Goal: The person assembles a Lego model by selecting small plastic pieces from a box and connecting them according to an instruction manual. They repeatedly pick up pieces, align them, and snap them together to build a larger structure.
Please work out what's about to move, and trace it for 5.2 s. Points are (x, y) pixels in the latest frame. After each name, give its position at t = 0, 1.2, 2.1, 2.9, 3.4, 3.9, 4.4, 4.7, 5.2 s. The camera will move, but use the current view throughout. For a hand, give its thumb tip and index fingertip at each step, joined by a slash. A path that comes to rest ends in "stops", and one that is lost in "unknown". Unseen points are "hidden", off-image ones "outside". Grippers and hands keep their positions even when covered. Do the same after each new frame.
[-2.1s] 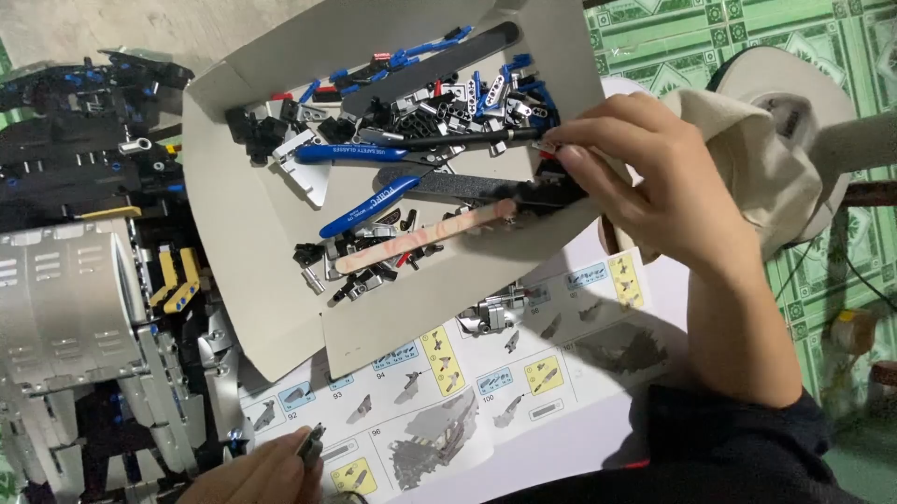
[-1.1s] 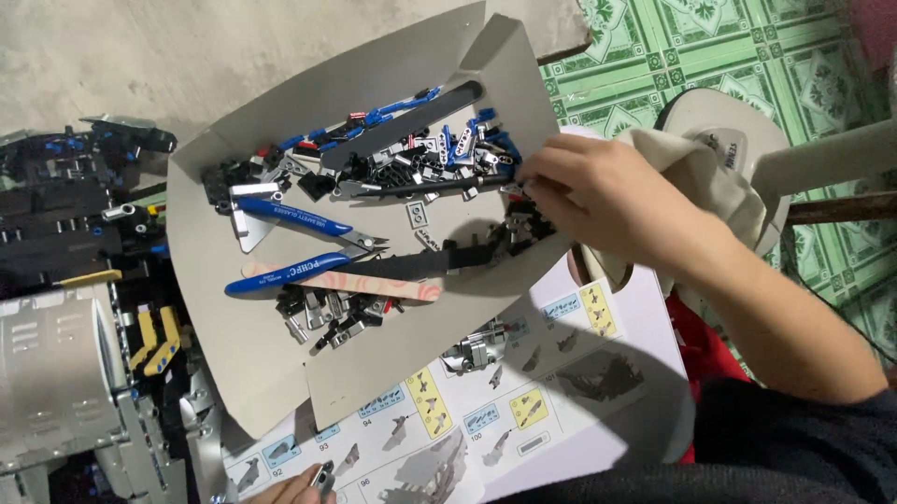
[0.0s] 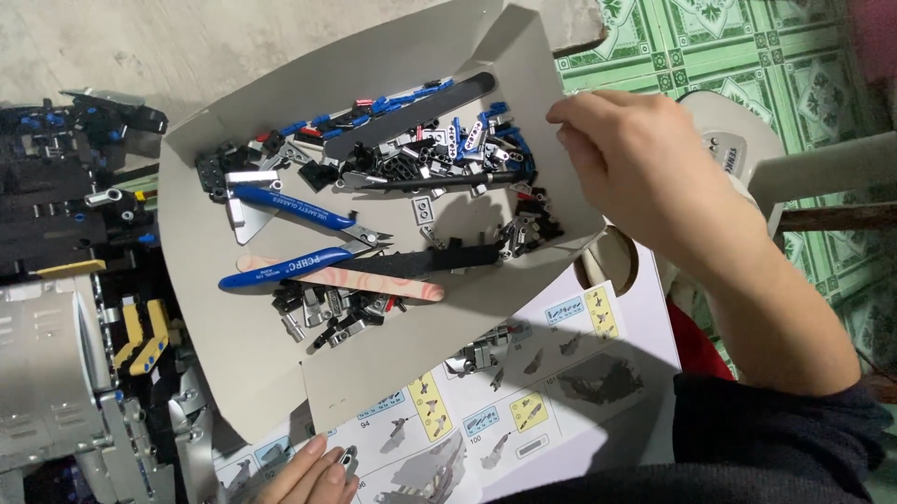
black nail file: (409, 115) (409, 115) (409, 115) (400, 140) (418, 155) stops
black pen: (442, 181) (409, 235) hidden (435, 248) stops
small grey Lego subassembly: (346, 459) (346, 456) (350, 468) (352, 462) (360, 462) (375, 462) (469, 483) (477, 456) hidden
left hand: (345, 478)/(338, 466) (351, 483)/(345, 467) (352, 500)/(344, 486) (354, 496)/(340, 469) (355, 487)/(348, 467) (365, 473)/(370, 463) (459, 500)/(449, 486) (448, 502)/(452, 459) (457, 273)/(475, 230)
right hand: (574, 135)/(556, 119) (451, 278)/(434, 213) (422, 323)/(382, 283) (454, 178)/(431, 125) (472, 294)/(426, 241) (721, 476)/(706, 447) outside/(455, 453) (478, 488)/(449, 457) (470, 486)/(463, 486)

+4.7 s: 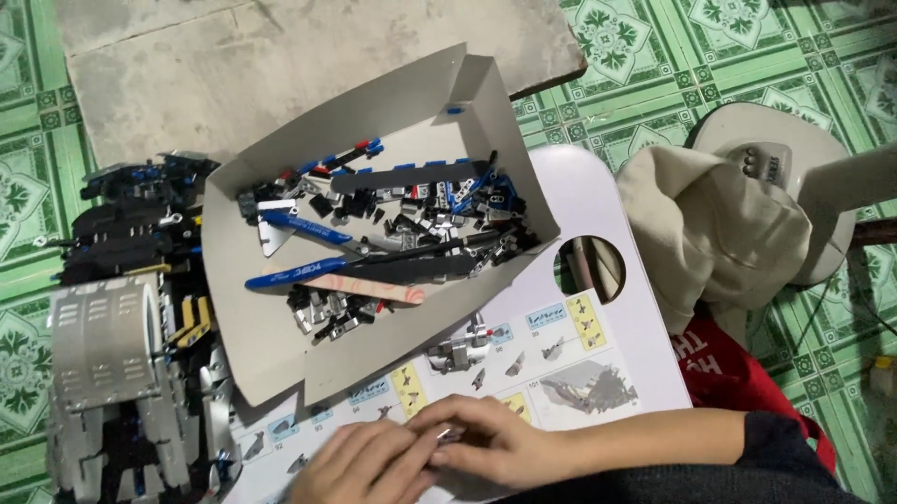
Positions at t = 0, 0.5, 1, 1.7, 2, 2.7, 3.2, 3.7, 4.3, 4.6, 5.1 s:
blue-handled cutters: (311, 249) (311, 249) (311, 249) (311, 249) (311, 249) (311, 249) (311, 249) (311, 249) (311, 249) (311, 249) (340, 261)
pink patterned nail file: (348, 286) (348, 286) (348, 286) (348, 286) (348, 286) (348, 286) (371, 302) (374, 249) (397, 256) (364, 212) (270, 237)
black nail file: (406, 269) (406, 269) (392, 243) (371, 204) (386, 181) (386, 181) (384, 233) (400, 254) (403, 258) (370, 218) (360, 224)
left hand: (424, 475)/(429, 436) (441, 274)/(456, 237) (420, 210)/(433, 166) (468, 224)/(477, 203) (488, 244)/(489, 239) (453, 249)/(454, 233) (327, 293)/(323, 290) (354, 287)/(334, 273) (348, 268)/(344, 279) (297, 221)/(299, 220) (302, 290)/(306, 269)
right hand: (441, 460)/(418, 430) (443, 463)/(440, 464) (451, 459)/(459, 461) (458, 456)/(461, 458) (462, 454)/(465, 459) (457, 453)/(464, 459) (486, 386)/(454, 325) (487, 394)/(451, 356) (490, 400)/(463, 367) (489, 400)/(459, 363) (486, 390)/(457, 360)

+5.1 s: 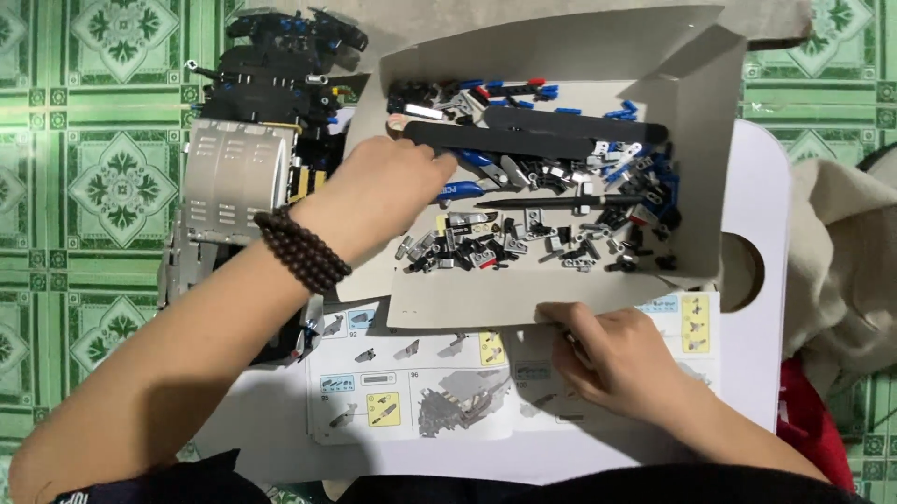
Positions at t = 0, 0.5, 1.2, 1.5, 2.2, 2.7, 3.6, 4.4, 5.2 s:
blue-handled cutters: (460, 174) (469, 157) (466, 245) (464, 238) (463, 229) stops
pink patterned nail file: (406, 125) hidden hidden hidden (511, 205) (496, 216) stops
black nail file: (498, 141) (526, 141) (496, 163) (514, 175) (530, 214) (534, 210) (502, 174) (443, 129) (488, 138)
left hand: (417, 190)/(429, 170) (434, 153)/(436, 140) (450, 231)/(470, 206) (456, 198)/(456, 182) (447, 230)/(454, 200) (437, 196)/(441, 175) (415, 192)/(431, 167) (389, 147)/(401, 133) (568, 316)/(610, 300)
right hand: (564, 349)/(548, 311) (567, 332)/(544, 308) (564, 334)/(539, 307) (560, 335)/(542, 299) (559, 335)/(538, 297) (559, 333)/(541, 298) (556, 331)/(540, 299) (557, 331)/(534, 298) (555, 322)/(531, 283)

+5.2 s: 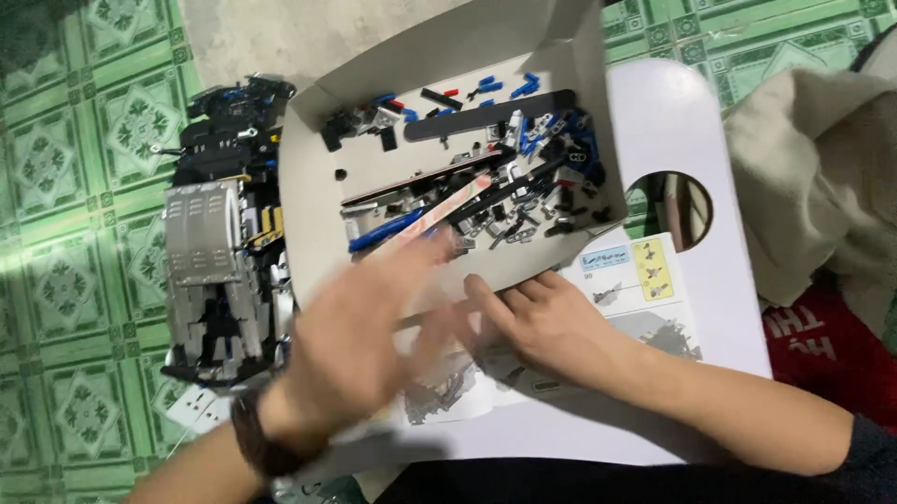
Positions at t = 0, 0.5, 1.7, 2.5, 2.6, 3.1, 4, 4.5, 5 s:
pink patterned nail file: (428, 221) (428, 221) (408, 202) (398, 200) stops
small grey Lego subassembly: hidden hidden hidden hidden hidden (456, 359) (442, 382) (458, 374) (451, 364)
left hand: (438, 299)/(467, 277) (573, 466)/(599, 466) (358, 266)/(362, 239) (182, 436)/(204, 407) (195, 443)/(195, 427) (352, 410)/(352, 405) (353, 306)/(361, 282) (475, 253)/(478, 246) (480, 210)/(480, 213)
right hand: (509, 309)/(476, 276) (516, 296)/(479, 267) (516, 300)/(471, 261) (498, 295)/(493, 292) (500, 295)/(497, 294) (478, 378)/(474, 371) (457, 409)/(446, 401) (471, 401)/(456, 389) (467, 378)/(452, 368)

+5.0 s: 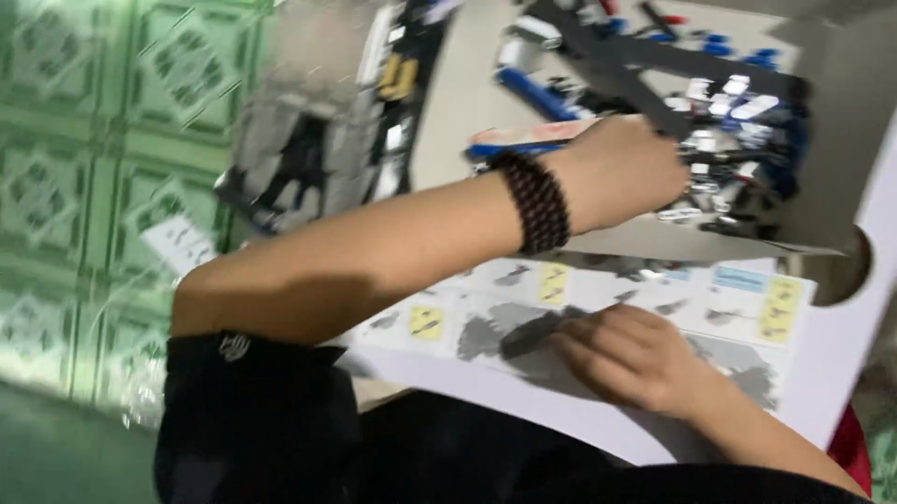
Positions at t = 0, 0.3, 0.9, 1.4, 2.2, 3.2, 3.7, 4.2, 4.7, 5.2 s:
blue-handled cutters: (540, 119) (540, 119) (540, 119) (540, 119) (540, 119) (538, 136) (525, 139) (529, 136) (547, 131) (612, 119)
pink patterned nail file: (540, 134) (540, 134) (540, 134) (540, 134) (540, 134) (584, 96) (567, 91) (576, 97) (576, 94) (588, 82)
black nail file: (610, 67) (610, 67) (610, 67) (610, 67) (624, 92) (627, 57) stops
small grey Lego subassembly: (554, 329) (566, 294) (618, 362) (592, 371) (597, 327) (602, 311) (593, 298) (596, 299) (593, 301) (587, 305)
small Lego pin: hidden (531, 275) (548, 381) (580, 368) hidden hidden hidden hidden hidden hidden
left hand: (646, 183)/(641, 185) (513, 298)/(507, 293) (525, 395)/(537, 387) (588, 395)/(588, 384) (558, 180)/(635, 81) (497, 165)/(481, 138) (465, 136)/(461, 145) (477, 139)/(490, 140) (498, 160)/(484, 142) (526, 125)/(541, 109)
right hand: (565, 350)/(559, 335) (586, 331)/(579, 304) (616, 383)/(630, 342) (613, 370)/(603, 356) (589, 346)/(583, 329) (591, 324)/(593, 258) (587, 315)/(590, 251) (584, 308)/(589, 251) (584, 308)/(584, 251) (594, 326)/(593, 251)

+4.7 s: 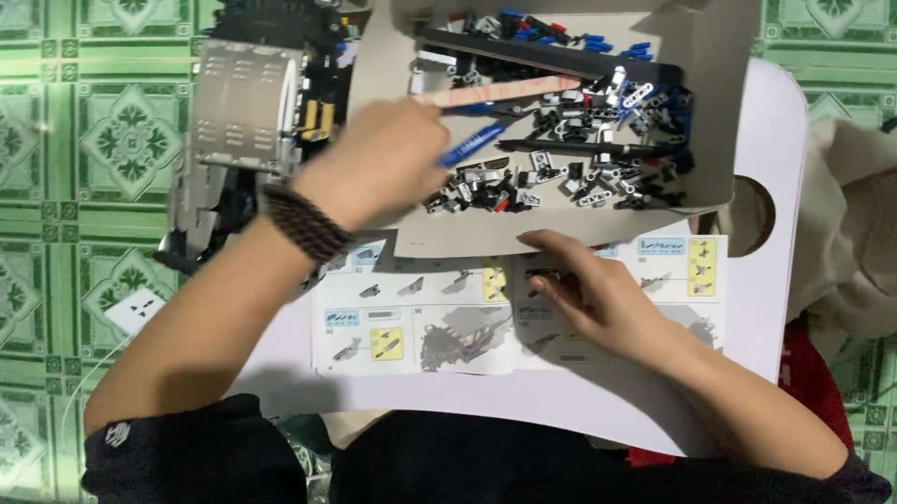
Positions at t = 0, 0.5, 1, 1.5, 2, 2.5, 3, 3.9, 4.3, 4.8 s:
blue-handled cutters: (469, 129) (505, 102) (505, 102) (505, 102) (505, 102) (514, 169) (480, 121) (453, 85) stops
pink patterned nail file: (493, 92) (494, 82) (504, 104) (503, 132) (517, 147) (519, 147) (508, 89) (487, 65) stops
black nail file: (519, 55) (519, 55) (522, 82) (523, 108) (542, 161) (534, 166) (524, 112) (503, 81) stops
left hand: (436, 164)/(421, 151) (451, 126)/(462, 110) (474, 91)/(476, 66) (468, 125)/(478, 94) (471, 156)/(497, 144) (497, 190)/(494, 137) (474, 140)/(461, 100) (518, 130)/(536, 115) (543, 211)/(585, 172) (463, 270)/(498, 237)
right hand: (538, 286)/(526, 232) (551, 302)/(535, 231) (553, 300)/(538, 234) (554, 293)/(540, 238) (553, 289)/(539, 237) (554, 285)/(540, 233) (557, 308)/(533, 235) (562, 316)/(536, 234) (551, 312)/(528, 243) (548, 318)/(525, 237)

